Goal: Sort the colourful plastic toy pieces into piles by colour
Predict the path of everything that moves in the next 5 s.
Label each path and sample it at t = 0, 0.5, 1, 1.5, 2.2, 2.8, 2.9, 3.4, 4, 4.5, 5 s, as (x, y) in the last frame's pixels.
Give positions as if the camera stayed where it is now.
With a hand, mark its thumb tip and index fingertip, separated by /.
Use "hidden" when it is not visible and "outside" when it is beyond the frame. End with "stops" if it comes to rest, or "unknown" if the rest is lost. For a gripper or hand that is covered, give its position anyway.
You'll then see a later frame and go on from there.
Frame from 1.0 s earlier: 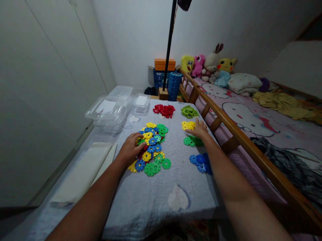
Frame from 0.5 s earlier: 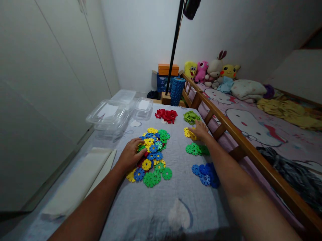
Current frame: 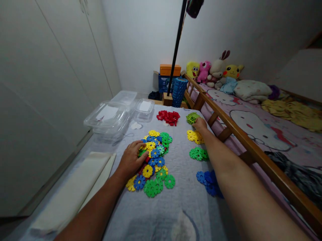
green flower-shaped disc: (169, 139) (169, 139) (169, 139) (169, 139) (169, 139) (200, 153) (199, 152) hidden hidden hidden hidden
green flower-shaped disc: hidden hidden hidden hidden hidden (169, 146) (169, 146) (169, 146) (170, 151) (194, 147) (212, 153)

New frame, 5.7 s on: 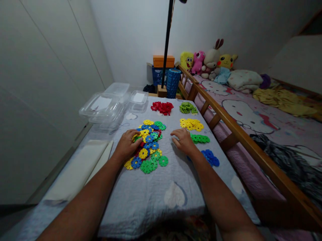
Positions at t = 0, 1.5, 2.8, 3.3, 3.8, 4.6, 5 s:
green flower-shaped disc: (159, 137) (160, 139) (191, 137) hidden hidden hidden hidden
green flower-shaped disc: (154, 136) (154, 136) (154, 136) (154, 136) (155, 136) (191, 130) (191, 137)
right hand: (173, 138)/(169, 136) (161, 145)/(159, 141) (193, 132)/(191, 133) (169, 140)/(166, 136) (159, 143)/(152, 136) (192, 130)/(189, 127) (195, 135)/(191, 134)

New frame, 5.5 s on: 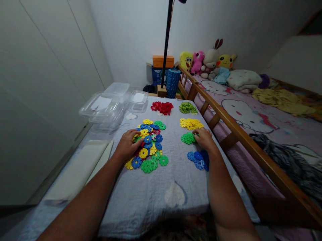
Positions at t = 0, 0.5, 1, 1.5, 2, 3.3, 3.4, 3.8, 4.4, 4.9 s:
green flower-shaped disc: (164, 161) (164, 161) (164, 161) (164, 161) (164, 161) (164, 161) (164, 161) (164, 162) (200, 133) (207, 137)
blue flower-shaped disc: (158, 146) (158, 146) (158, 145) (160, 147) (194, 140) hidden hidden hidden hidden hidden
right hand: (196, 135)/(192, 134) (193, 134)/(191, 132) (161, 145)/(157, 141) (162, 148)/(160, 145) (194, 138)/(193, 138) (177, 152)/(174, 150) (170, 157)/(167, 153) (167, 162)/(165, 159) (200, 132)/(202, 131) (208, 136)/(208, 136)

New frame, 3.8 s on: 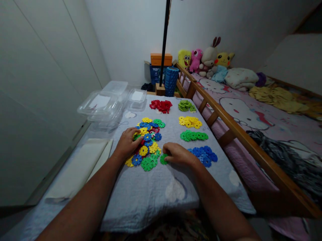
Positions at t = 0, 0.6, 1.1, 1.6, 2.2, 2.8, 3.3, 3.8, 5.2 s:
green flower-shaped disc: (164, 159) (199, 130) (205, 134) hidden hidden hidden hidden hidden hidden
yellow flower-shaped disc: hidden (158, 150) (158, 150) (158, 150) (155, 147) (157, 144) (163, 130) (188, 117) hidden
right hand: (167, 159)/(165, 157) (199, 129)/(201, 129) (206, 133)/(207, 134) (195, 131)/(194, 131) (152, 151)/(153, 145) (156, 147)/(155, 143) (166, 129)/(165, 129) (191, 116)/(189, 116) (160, 124)/(158, 122)

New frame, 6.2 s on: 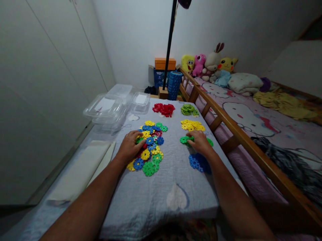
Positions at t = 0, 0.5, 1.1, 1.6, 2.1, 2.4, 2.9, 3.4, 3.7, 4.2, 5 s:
green flower-shaped disc: (165, 129) (165, 129) (163, 129) (167, 129) (188, 138) (188, 141) hidden hidden hidden hidden hidden
blue flower-shaped disc: (160, 141) (160, 141) (160, 141) (160, 141) (160, 141) (160, 141) (160, 141) (161, 139) (162, 140) (184, 142) (212, 155)
right hand: (188, 140)/(185, 137) (178, 140)/(175, 137) (164, 131)/(162, 128) (168, 127)/(166, 127) (190, 136)/(187, 137) (189, 140)/(187, 143) (178, 136)/(175, 137) (160, 143)/(158, 136) (163, 141)/(158, 139) (184, 142)/(181, 140) (211, 154)/(208, 152)

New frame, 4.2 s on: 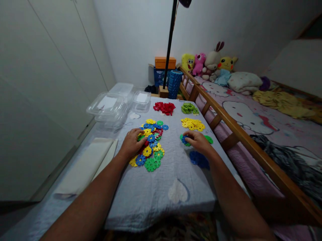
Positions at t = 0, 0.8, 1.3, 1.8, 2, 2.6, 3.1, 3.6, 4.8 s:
blue flower-shaped disc: (185, 139) (211, 152) hidden hidden hidden hidden hidden hidden hidden
green flower-shaped disc: hidden hidden hidden (159, 154) (159, 154) (162, 151) (181, 139) (200, 137) hidden
yellow flower-shaped disc: hidden hidden hidden hidden hidden hidden (164, 151) (164, 151) (173, 144)
left hand: (146, 138)/(145, 134) (146, 137)/(145, 134) (146, 137)/(145, 134) (145, 136)/(144, 133) (149, 145)/(146, 133) (156, 165)/(150, 140) (158, 158)/(153, 142) (157, 157)/(155, 143) (158, 157)/(156, 144)
right hand: (185, 139)/(182, 137) (211, 151)/(208, 149) (204, 149)/(201, 146) (159, 152)/(159, 146) (158, 152)/(157, 145) (163, 149)/(160, 145) (183, 138)/(182, 135) (201, 135)/(200, 133) (176, 142)/(175, 142)

